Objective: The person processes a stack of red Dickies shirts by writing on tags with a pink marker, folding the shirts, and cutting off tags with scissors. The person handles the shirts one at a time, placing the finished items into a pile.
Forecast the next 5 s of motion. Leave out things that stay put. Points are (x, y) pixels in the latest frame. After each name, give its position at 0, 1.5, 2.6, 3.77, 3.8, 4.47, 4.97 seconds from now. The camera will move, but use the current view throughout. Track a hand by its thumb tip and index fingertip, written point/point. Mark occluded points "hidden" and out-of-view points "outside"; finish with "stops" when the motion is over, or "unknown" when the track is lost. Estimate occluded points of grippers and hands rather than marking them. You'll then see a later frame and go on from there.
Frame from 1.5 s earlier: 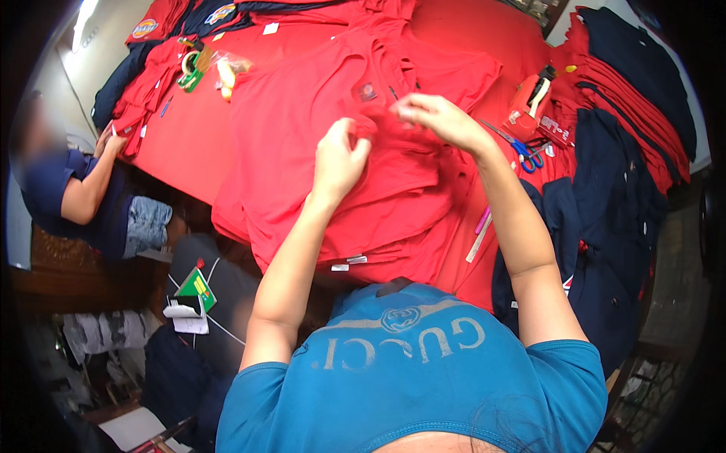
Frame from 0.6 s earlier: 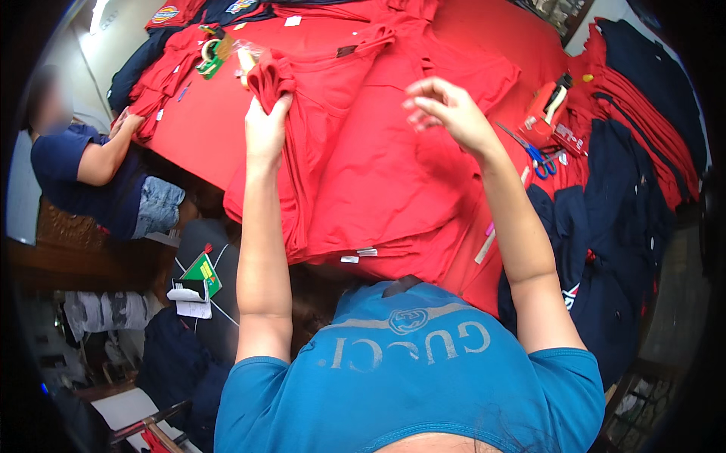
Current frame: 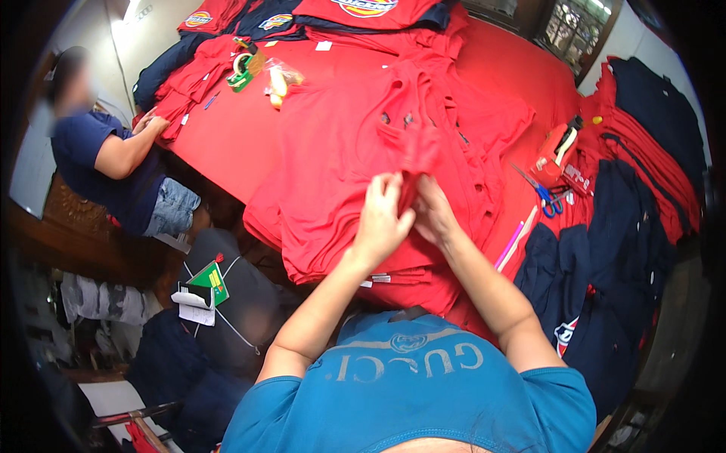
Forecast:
bunch of red sleeveless shirts: (352, 170) (299, 80) (372, 197) (380, 205) (375, 217) (335, 194) (373, 173)
left hand: (410, 208)/(401, 174) (173, 170)/(155, 154) (293, 330)/(286, 306) (289, 269)/(289, 255) (267, 274)/(265, 262) (225, 174)/(216, 152) (407, 215)/(407, 179)
right hand: (422, 178)/(406, 167) (520, 78)/(509, 69) (493, 206)/(504, 196) (545, 185)/(552, 169) (558, 219)/(564, 214) (446, 72)/(445, 57) (488, 216)/(502, 211)

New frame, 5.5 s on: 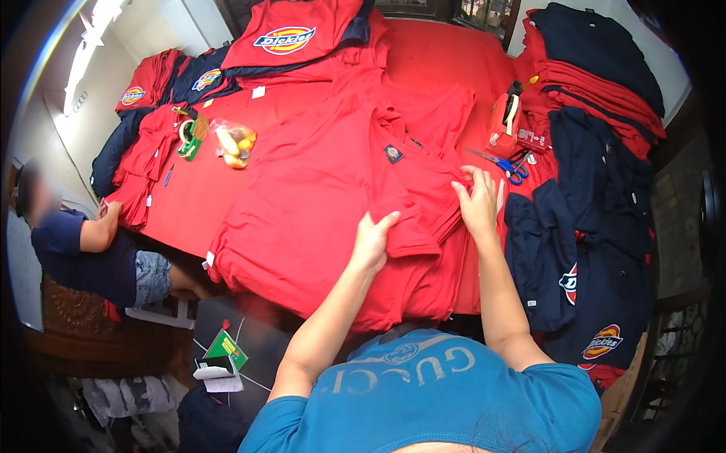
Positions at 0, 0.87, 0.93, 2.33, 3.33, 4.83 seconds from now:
bunch of red sleeveless shirts: (329, 210) (318, 209) (318, 204) (306, 214) (348, 218) (327, 232)
black thread snips: (521, 161) (521, 161) (521, 161) (521, 161) hidden (345, 168)
left hand: (398, 213)/(393, 201) (346, 228)/(336, 203) (344, 235)/(344, 210) (350, 249)/(332, 215) (341, 175)/(337, 170) (319, 161)/(321, 162)
right hand: (450, 189)/(456, 178) (460, 182)/(467, 173) (450, 186)/(455, 178) (362, 166)/(344, 163) (502, 162)/(501, 164) (346, 176)/(350, 166)

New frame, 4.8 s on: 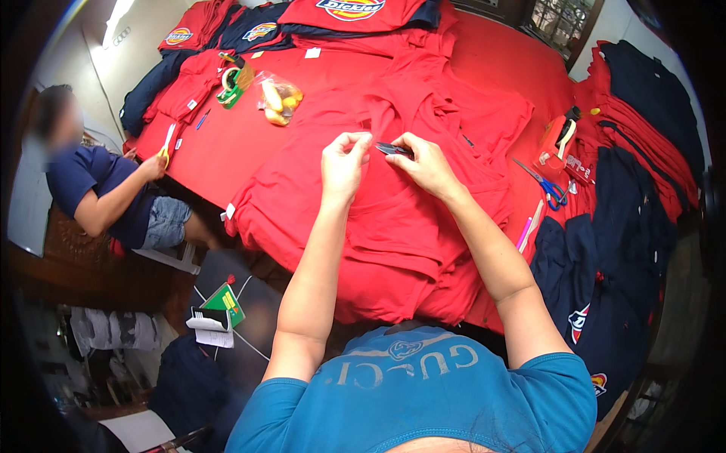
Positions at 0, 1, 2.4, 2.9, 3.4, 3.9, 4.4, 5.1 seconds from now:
bunch of red sleeveless shirts: (357, 210) (340, 196) (406, 189) (392, 208) (247, 300) (472, 358) (526, 301) (375, 272)
black thread snips: (394, 149) hidden (542, 203) stops
left hand: (368, 136)/(369, 138) (383, 238)/(372, 221) (397, 94)/(404, 86) (304, 155)/(317, 137) (109, 263)/(113, 247) (391, 344)/(407, 327) (467, 239)/(477, 228) (297, 311)/(290, 291)
right hand: (391, 158)/(397, 149) (393, 114)/(364, 116) (490, 201)/(505, 189) (496, 227)/(499, 213) (391, 365)/(357, 349) (611, 325)/(607, 311) (600, 298)/(599, 293) (361, 179)/(348, 184)

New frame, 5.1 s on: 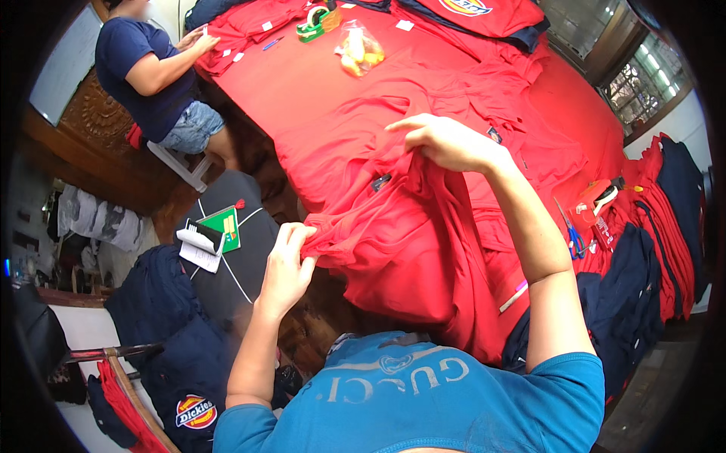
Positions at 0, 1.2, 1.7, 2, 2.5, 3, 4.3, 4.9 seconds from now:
bunch of red sleeveless shirts: (408, 243) (193, 239) (125, 264) (57, 116) (439, 167) (442, 174) (424, 128) (392, 116)
right hand: (429, 151)/(414, 150) (455, 81)/(430, 52) unknown

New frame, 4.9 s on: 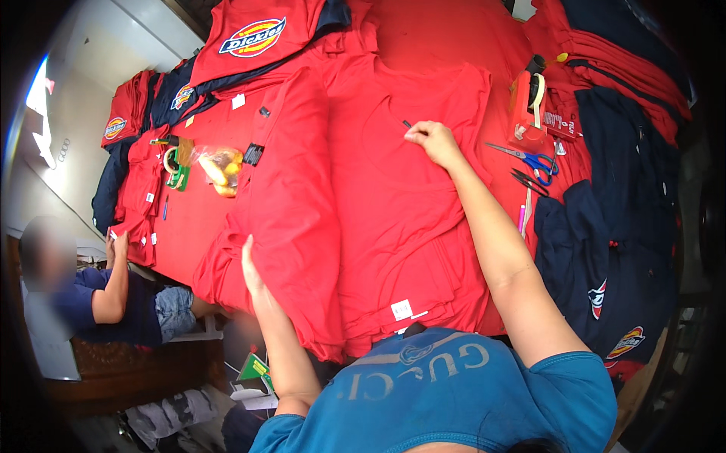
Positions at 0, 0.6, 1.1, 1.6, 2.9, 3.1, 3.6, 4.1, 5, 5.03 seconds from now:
bunch of red sleeveless shirts: (284, 215) (280, 191) stops
black thread snips: (529, 181) (529, 181) (543, 165) (412, 149) (435, 147) (428, 154) (425, 179) (432, 150) (525, 155) (527, 159)
left hand: (245, 238)/(262, 225) (387, 159)/(383, 154) (396, 140)/(395, 143) (397, 137)/(398, 141) (413, 146)/(411, 138) (409, 158)/(409, 151) (380, 171)/(382, 166) (394, 169)/(388, 161) (364, 175)/(363, 179) (359, 189)/(358, 194)
right hand: (409, 137)/(411, 134) (519, 160)/(520, 155) (533, 171)/(537, 161) (414, 156)/(419, 143) (430, 158)/(438, 139) (427, 159)/(433, 141) (413, 184)/(418, 166) (424, 156)/(429, 142) (518, 160)/(525, 145) (527, 167)/(534, 153)

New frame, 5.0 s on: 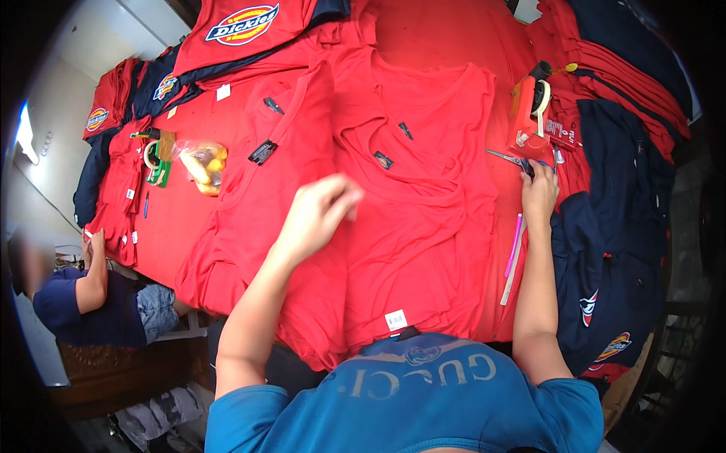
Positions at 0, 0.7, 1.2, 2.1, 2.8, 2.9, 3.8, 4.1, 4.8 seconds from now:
bunch of red sleeveless shirts: (270, 210) (278, 234) (287, 285) (303, 245) (214, 237) (189, 267) (387, 260) (382, 262) (350, 261)
stack of red shirts with white tags: (408, 221) (405, 231) (430, 259) (438, 271) (255, 233) (228, 264) (405, 247) (397, 256) (379, 248)
black thread snips: (526, 166) (527, 187) (527, 187) (527, 187) hidden hidden hidden hidden hidden
left hand: (357, 195)/(354, 199) (266, 282)/(261, 275) (369, 225)/(270, 177) (422, 302)/(428, 295) (211, 253)/(211, 233) (199, 262)/(198, 243) (320, 356)/(320, 343) (293, 359)/(293, 340) (256, 323)/(251, 312)
right hand: (525, 174)/(532, 160) (440, 171)/(450, 159) (303, 147)/(310, 134) (334, 206)/(332, 193) (461, 177)/(455, 137) (475, 155)/(470, 111) (494, 120)/(495, 104) (456, 71)/(462, 61) (509, 160)/(518, 147)

